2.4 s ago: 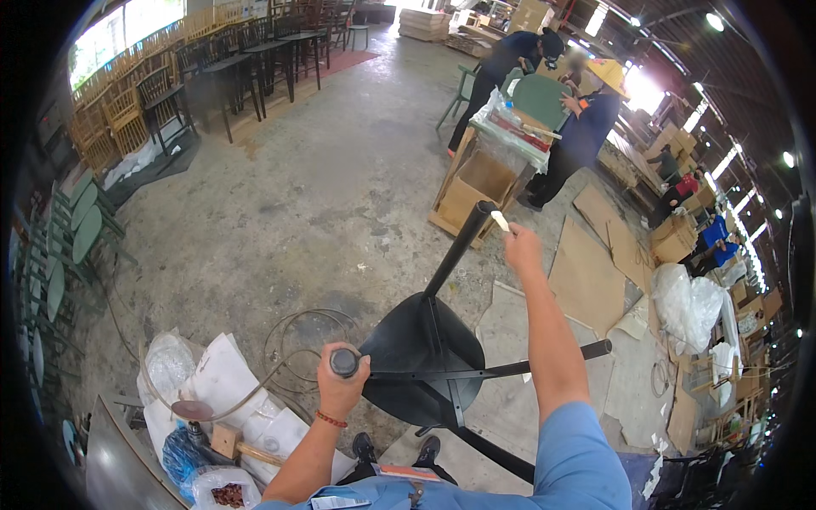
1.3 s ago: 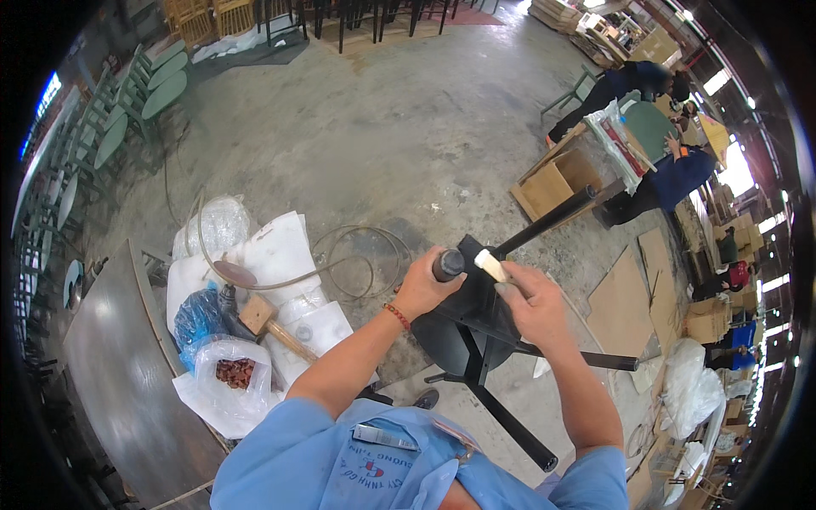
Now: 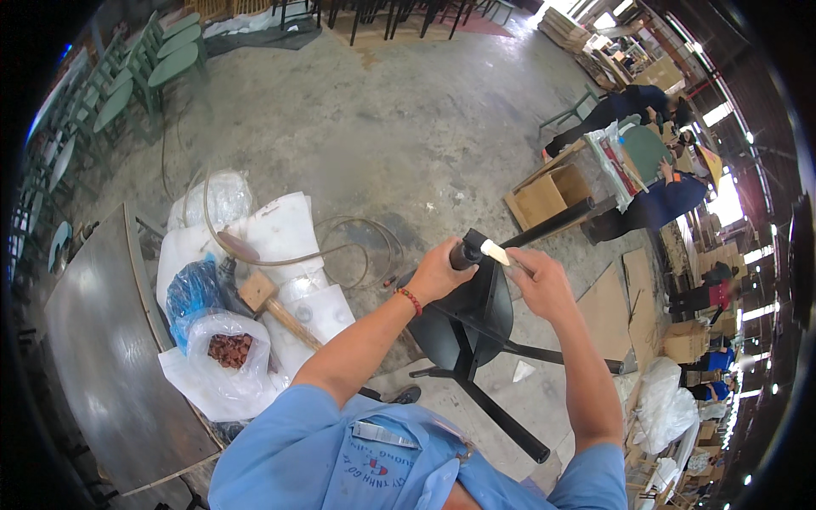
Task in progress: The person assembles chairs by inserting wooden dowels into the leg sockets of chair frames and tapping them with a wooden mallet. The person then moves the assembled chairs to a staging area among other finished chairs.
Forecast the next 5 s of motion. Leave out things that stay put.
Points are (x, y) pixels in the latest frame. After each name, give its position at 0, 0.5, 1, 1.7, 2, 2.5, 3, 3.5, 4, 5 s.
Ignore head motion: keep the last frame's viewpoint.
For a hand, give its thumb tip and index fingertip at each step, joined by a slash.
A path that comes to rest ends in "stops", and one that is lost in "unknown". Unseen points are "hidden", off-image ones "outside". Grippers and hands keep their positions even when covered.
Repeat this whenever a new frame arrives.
small brush with pale handle: (492, 251) (493, 261) (505, 267) (502, 256) (496, 271) (571, 322) (308, 482) (247, 437) (249, 438) (251, 454)
left hand: (475, 269)/(467, 248) (475, 269)/(468, 249) (475, 270)/(465, 248) (474, 268)/(465, 247) (473, 268)/(465, 247) outside outside outside outside/(197, 506) (242, 343)/(236, 329)
right hand: (512, 273)/(509, 254) (517, 280)/(511, 259) (520, 290)/(518, 270) (515, 279)/(514, 258) (510, 292)/(511, 269) (571, 332)/(573, 307) (341, 447)/(326, 431) (263, 436)/(264, 425) (262, 439)/(266, 429) (317, 330)/(324, 313)

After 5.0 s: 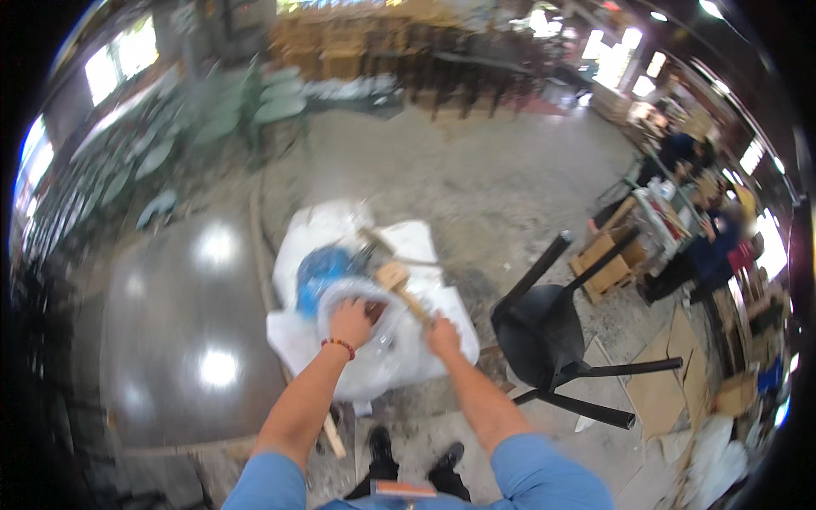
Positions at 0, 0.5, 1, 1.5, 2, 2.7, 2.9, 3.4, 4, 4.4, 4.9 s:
wooden mallet: (405, 295) (475, 347) (551, 396) (699, 446) (682, 419) (680, 393) (689, 392) (682, 415) (704, 388) (699, 389) (707, 384)
left hand: (370, 316)/(366, 305) (372, 309)/(369, 308) (372, 306)/(368, 302) (302, 296)/(310, 305) (568, 450)/(566, 454) (659, 417)/(656, 429) (665, 413)/(664, 421) (670, 418)/(669, 423) (678, 364)/(671, 361) (676, 366)/(670, 362) (674, 369)/(670, 364)
right hand: (430, 330)/(438, 319) (468, 403)/(469, 393) (515, 455)/(516, 447) (639, 498)/(645, 487) (639, 457)/(637, 456) (660, 431)/(657, 421) (672, 423)/(670, 415) (674, 425)/(678, 415) (684, 422)/(682, 411) (680, 425)/(680, 411) (694, 411)/(696, 394)

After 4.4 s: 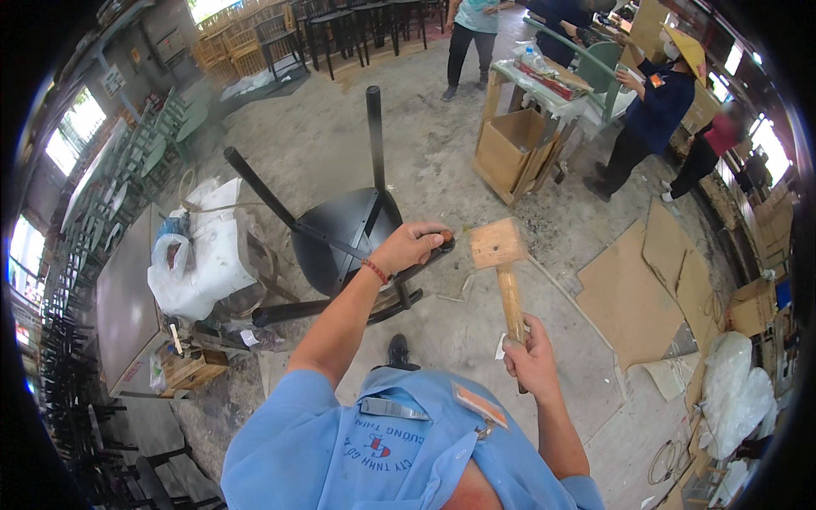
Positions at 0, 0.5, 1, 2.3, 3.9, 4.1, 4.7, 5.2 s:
wooden mallet: (505, 273) (493, 256) (497, 248) (488, 158) (422, 90) (406, 79) (392, 72) (400, 25)
left hand: (446, 235)/(450, 233) (447, 242)/(454, 236) (435, 234)/(438, 221) (501, 218)/(509, 210) (374, 95)/(380, 95) (374, 92)/(380, 91) (376, 95)/(381, 93) (390, 112)/(383, 107)
right hand: (507, 345)/(512, 317) (517, 319)/(524, 285) (526, 315)/(530, 282) (495, 233)/(499, 214) (443, 125)/(439, 125) (427, 107)/(425, 104) (418, 93)/(421, 83) (423, 59)/(426, 46)

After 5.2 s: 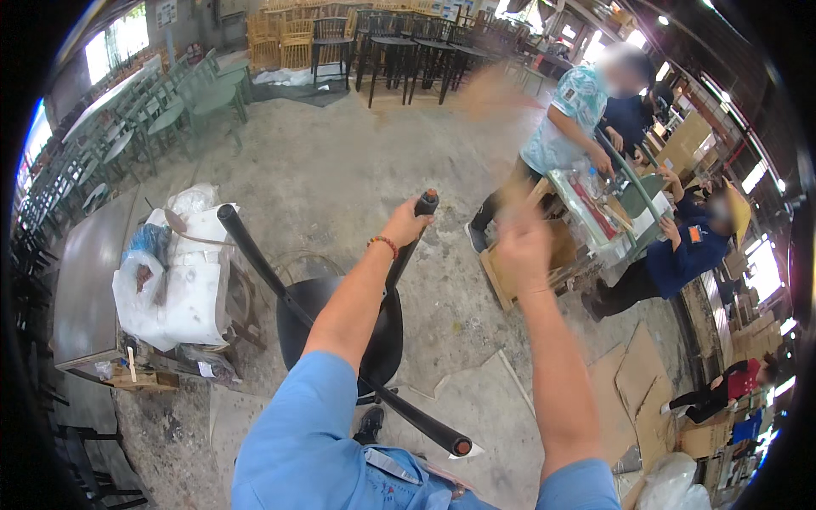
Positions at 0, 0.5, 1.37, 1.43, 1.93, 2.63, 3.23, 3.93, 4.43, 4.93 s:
wooden mallet: (506, 140) (553, 270) (425, 422) (392, 403) (258, 269) (299, 302) (299, 298) (280, 272) (254, 240) (243, 233)
small brown chair foot plug: hidden hidden hidden hidden (212, 339) (195, 227) (216, 201) (218, 204) (225, 210) hidden
left hand: (433, 221)/(425, 208) (463, 270)/(470, 286) (362, 489)/(373, 473) (332, 480)/(343, 457) (234, 344)/(245, 329) (208, 230)/(216, 224) (229, 207)/(240, 208) (237, 209)/(249, 214) (242, 214)/(257, 219) (240, 216)/(257, 218)
right hand: (517, 210)/(524, 186) (529, 350)/(534, 342) (366, 503)/(381, 476) (342, 484)/(360, 459) (235, 336)/(249, 334) (291, 374)/(298, 379) (271, 369)/(276, 374) (246, 341)/(255, 348) (225, 306)/(238, 312) (221, 299)/(250, 277)

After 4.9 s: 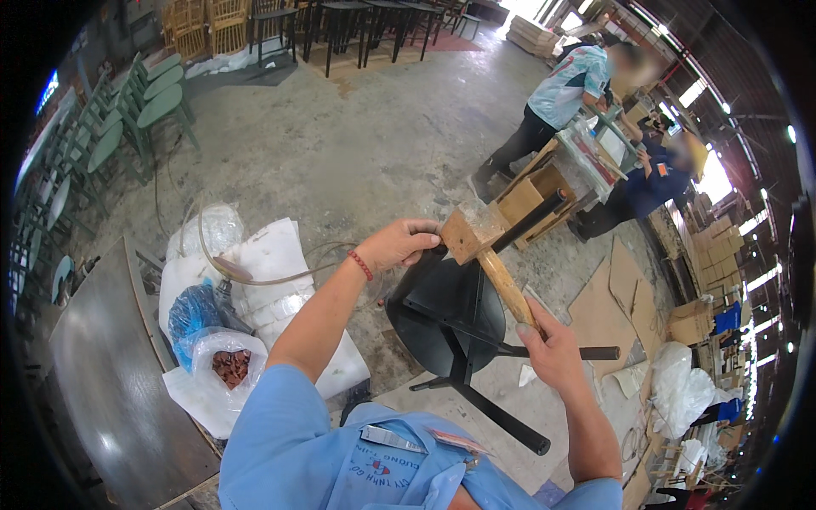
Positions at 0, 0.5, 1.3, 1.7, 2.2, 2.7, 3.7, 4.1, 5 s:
wooden mallet: (488, 260) (499, 256) (717, 261) (596, 258) (682, 376) (597, 435) (589, 473) (593, 478) (582, 500)
small brown chair foot plug: hidden hidden hidden hidden hidden hidden (526, 485) (534, 472) (552, 443)
left hand: (437, 238)/(447, 235) (430, 238)/(438, 236) (439, 269)/(428, 241) (441, 268)/(431, 244) (406, 355)/(411, 355) (505, 447)/(506, 437) (516, 481)/(520, 471) (529, 473)/(530, 463) (539, 429)/(541, 423)
right hand: (523, 330)/(531, 299) (520, 324)/(524, 292) (640, 301)/(636, 273) (595, 339)/(596, 310) (623, 400)/(628, 398) (533, 451)/(536, 451) (524, 480)/(528, 478) (531, 485)/(532, 482) outside/(533, 501)

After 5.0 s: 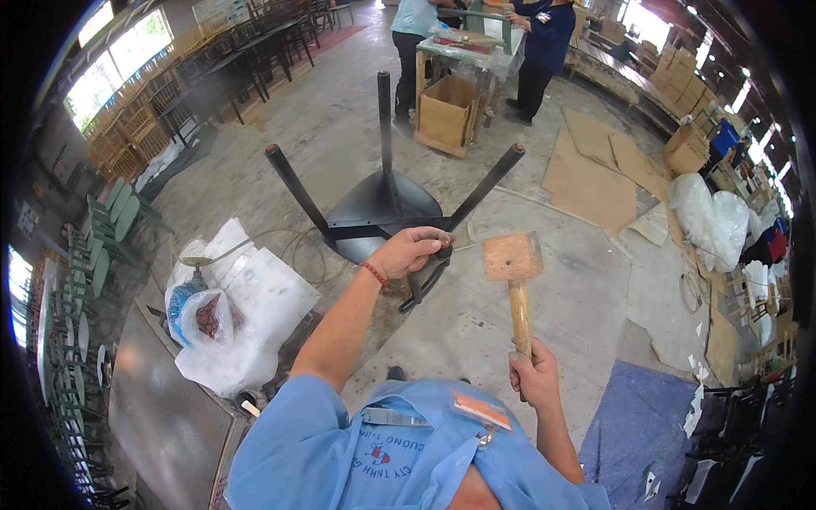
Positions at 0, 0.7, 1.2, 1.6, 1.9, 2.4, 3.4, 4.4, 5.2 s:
black wooden chair: (383, 219) (383, 219) (383, 219) (383, 219) (383, 219) (383, 219) (383, 219) (391, 220) (595, 184)
wooden mallet: (516, 287) (485, 259) (506, 211) (527, 297) (507, 349) (284, 291) (242, 284) stops
left hand: (440, 242)/(450, 240) (443, 246)/(451, 242) (447, 261)/(447, 241) (449, 264)/(441, 239) (372, 276)/(367, 276) (212, 312)/(216, 310) (487, 292)/(476, 295) (448, 148)/(438, 142) (553, 100)/(550, 105)
right hand: (513, 355)/(512, 343) (521, 321)/(526, 289) (549, 296)/(553, 261) (557, 335)/(556, 315) (533, 373)/(528, 366) (326, 322)/(328, 322) (558, 384)/(556, 387) (579, 294)/(578, 297) (684, 177)/(671, 168)

